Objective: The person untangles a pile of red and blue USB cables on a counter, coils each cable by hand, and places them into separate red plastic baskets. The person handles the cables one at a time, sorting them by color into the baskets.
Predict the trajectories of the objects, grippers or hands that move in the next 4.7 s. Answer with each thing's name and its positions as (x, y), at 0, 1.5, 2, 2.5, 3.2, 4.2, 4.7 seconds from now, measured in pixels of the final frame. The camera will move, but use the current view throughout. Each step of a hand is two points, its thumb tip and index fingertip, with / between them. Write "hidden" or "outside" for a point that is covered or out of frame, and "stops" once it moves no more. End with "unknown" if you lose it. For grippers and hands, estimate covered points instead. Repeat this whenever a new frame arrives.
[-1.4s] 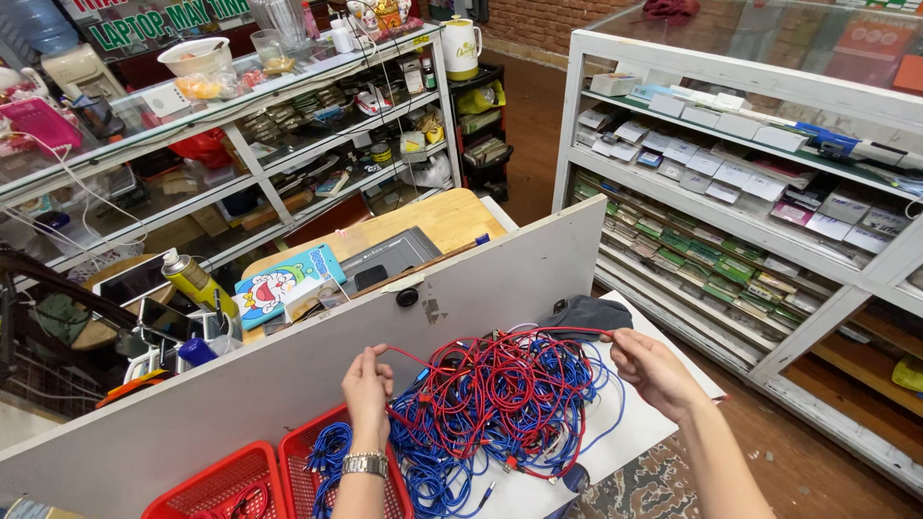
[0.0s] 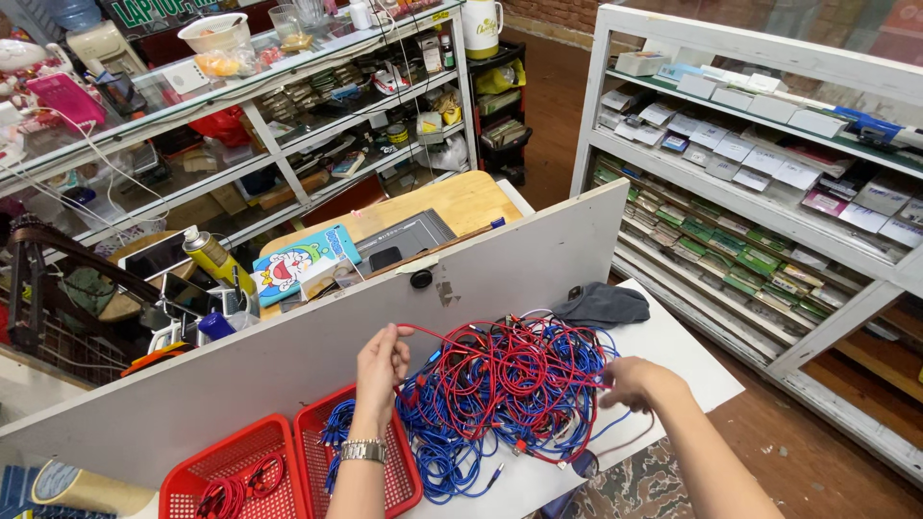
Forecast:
red USB cable: (498, 360) (511, 338) (474, 348) (495, 342) (483, 346) (477, 368) (511, 368)
left hand: (392, 325)/(412, 332) (495, 341)/(514, 368) (484, 323)/(495, 338) (479, 308)/(498, 314) (465, 319)/(482, 315) (492, 358)/(481, 372) (499, 370)/(506, 364)
right hand: (594, 404)/(600, 381) (554, 293)/(551, 302) (501, 407)/(496, 427) (522, 369)/(508, 378) (516, 400)/(501, 407) (500, 409)/(500, 407) (519, 354)/(509, 349)

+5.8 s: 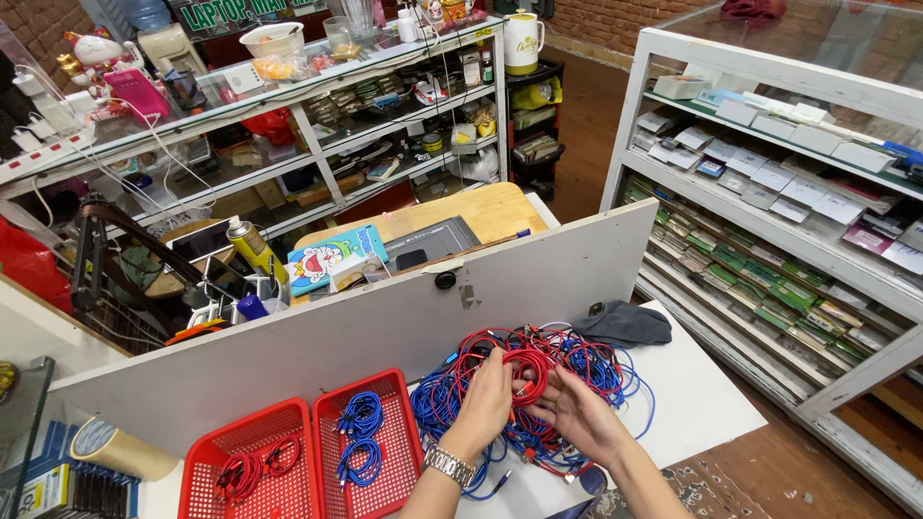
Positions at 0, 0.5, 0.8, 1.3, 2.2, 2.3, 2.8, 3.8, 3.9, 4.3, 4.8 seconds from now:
red USB cable: (526, 375) (510, 387) (454, 401) (314, 444) (279, 450) (277, 442) (284, 453) stops
blue USB cable: hidden hidden hidden hidden hidden hidden hidden hidden hidden (492, 349) (505, 312)
left hand: (510, 366)/(508, 367) (493, 376)/(489, 374) (439, 391)/(435, 386) (291, 465)/(290, 447) (275, 449)/(258, 440) (286, 433)/(265, 421) (447, 373)/(448, 368) (475, 415)/(469, 403) (475, 396)/(479, 392) (464, 318)/(473, 306) (490, 372)/(491, 388)
right hand: (558, 369)/(529, 372) (518, 400)/(512, 373) (466, 395)/(456, 374) (331, 432)/(325, 417) (282, 425)/(300, 413) (301, 405)/(303, 404) (498, 358)/(494, 354) (506, 413)/(507, 399) (501, 416)/(503, 397) (508, 333)/(511, 343) (548, 297)/(540, 306)

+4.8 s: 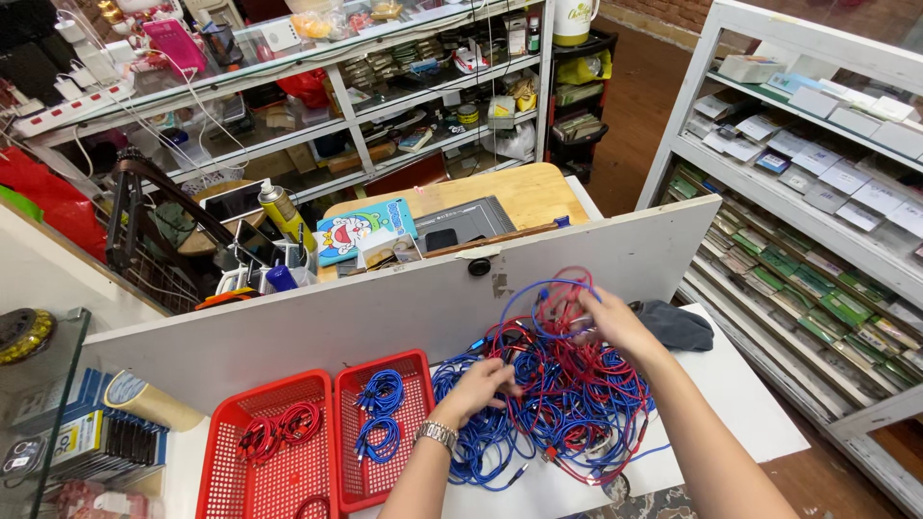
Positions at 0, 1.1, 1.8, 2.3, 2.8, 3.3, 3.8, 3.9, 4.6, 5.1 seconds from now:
blue USB cable: (534, 306) (586, 310) (600, 334) (586, 351) (601, 343) (603, 325) (556, 353) (559, 352) (581, 336) (565, 331)
left hand: (512, 367)/(511, 382) (464, 373)/(457, 361) (577, 344)/(579, 343) (573, 353)/(572, 351) (545, 341)/(553, 343) (520, 348)/(523, 372) (574, 336)/(568, 354) (575, 347)/(573, 350) (578, 331)/(590, 354) (544, 329)/(551, 356)
right hand: (581, 295)/(572, 303) (698, 256)/(673, 278) (635, 319)/(623, 306) (597, 358)/(601, 350) (639, 380)/(645, 321) (699, 299)/(681, 304) (569, 374)/(562, 390) (571, 380)/(563, 396) (629, 356)/(632, 322) (615, 321)/(605, 320)

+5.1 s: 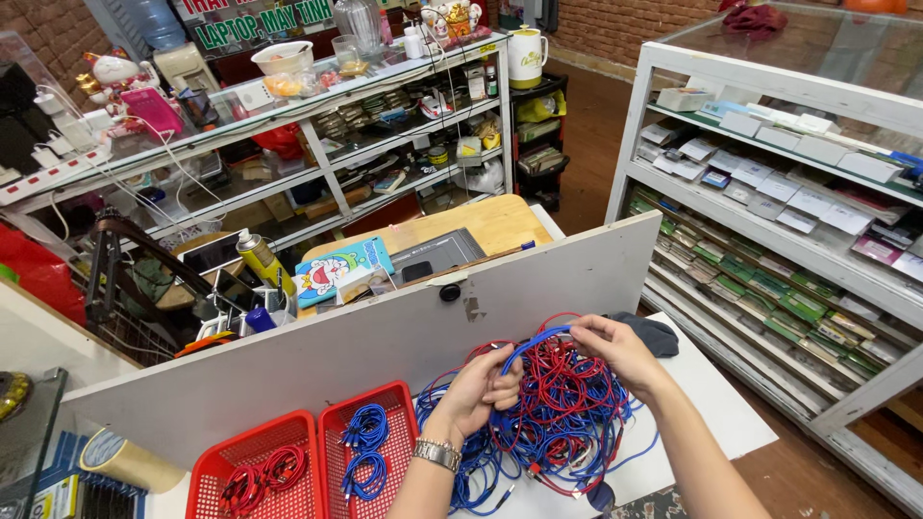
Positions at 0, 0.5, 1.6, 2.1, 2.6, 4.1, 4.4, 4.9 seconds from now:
blue USB cable: (531, 346) (478, 377) (544, 379) (537, 347) (562, 367) (531, 385) (541, 365) (535, 360)
left hand: (509, 344)/(518, 370) (471, 323)/(482, 325) (545, 367)/(552, 378) (521, 321)/(534, 324) (550, 357)/(558, 398) (540, 368)/(535, 392) (521, 334)/(529, 354) (528, 351)/(531, 353)
right hand: (578, 333)/(569, 333) (502, 434)/(494, 439) (567, 378)/(554, 392) (553, 376)/(533, 393) (613, 329)/(604, 344) (555, 375)/(559, 386) (555, 359)/(540, 355) (568, 358)/(559, 350)

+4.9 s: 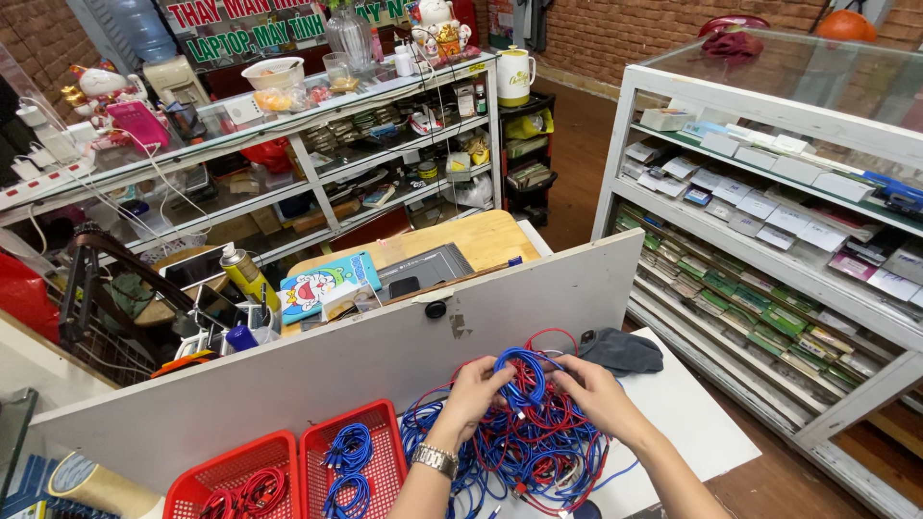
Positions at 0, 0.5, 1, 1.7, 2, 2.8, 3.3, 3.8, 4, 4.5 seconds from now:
blue USB cable: (521, 378) (533, 388) (533, 388) (502, 406) (433, 432) (359, 492) (355, 491) stops
red USB cable: hidden hidden hidden hidden hidden hidden hidden hidden (492, 369) (570, 373)
left hand: (514, 367)/(518, 369) (522, 377)/(531, 378) (527, 383)/(529, 383) (496, 415)/(489, 390) (422, 438)/(418, 421) (337, 497)/(343, 489) (374, 443)/(377, 439) (472, 401)/(473, 397) (476, 374)/(477, 374) (543, 424)/(555, 429)
right hand: (554, 375)/(546, 366) (561, 374)/(547, 371) (538, 401)/(534, 391) (514, 395)/(513, 378) (452, 417)/(445, 412) (385, 479)/(384, 475) (388, 446)/(395, 442) (501, 406)/(510, 390) (468, 435)/(459, 420) (583, 330)/(566, 329)

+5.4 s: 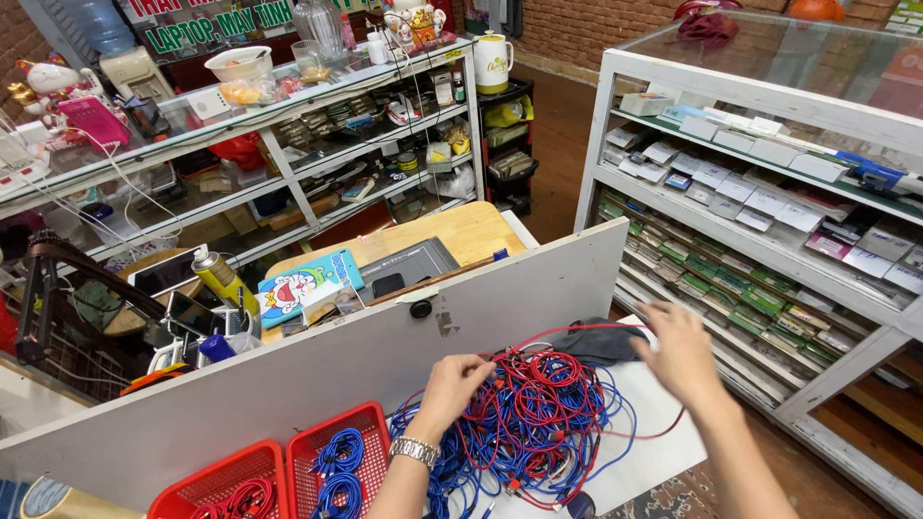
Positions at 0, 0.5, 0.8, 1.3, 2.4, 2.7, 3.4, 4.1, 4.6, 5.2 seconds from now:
red USB cable: (570, 333) (515, 369) (539, 381) (543, 375) (512, 368) (523, 340) (458, 400) (444, 393) (428, 396) (431, 405)
left hand: (492, 366)/(489, 377) (522, 396)/(529, 413) (513, 379)/(528, 395) (533, 422)/(546, 422) (488, 366)/(505, 370) (485, 365)/(494, 388) (445, 343)/(453, 353) (428, 384)/(441, 392) (409, 360)/(428, 361) (408, 398)/(426, 411)
right hand: (632, 342)/(640, 303) (530, 341)/(526, 341) (522, 376)/(520, 389) (564, 341)/(556, 348) (535, 373)/(538, 343) (570, 325)/(559, 333) (494, 445)/(484, 469) (471, 380)/(472, 397) (438, 415)/(437, 433) (460, 369)/(457, 377)

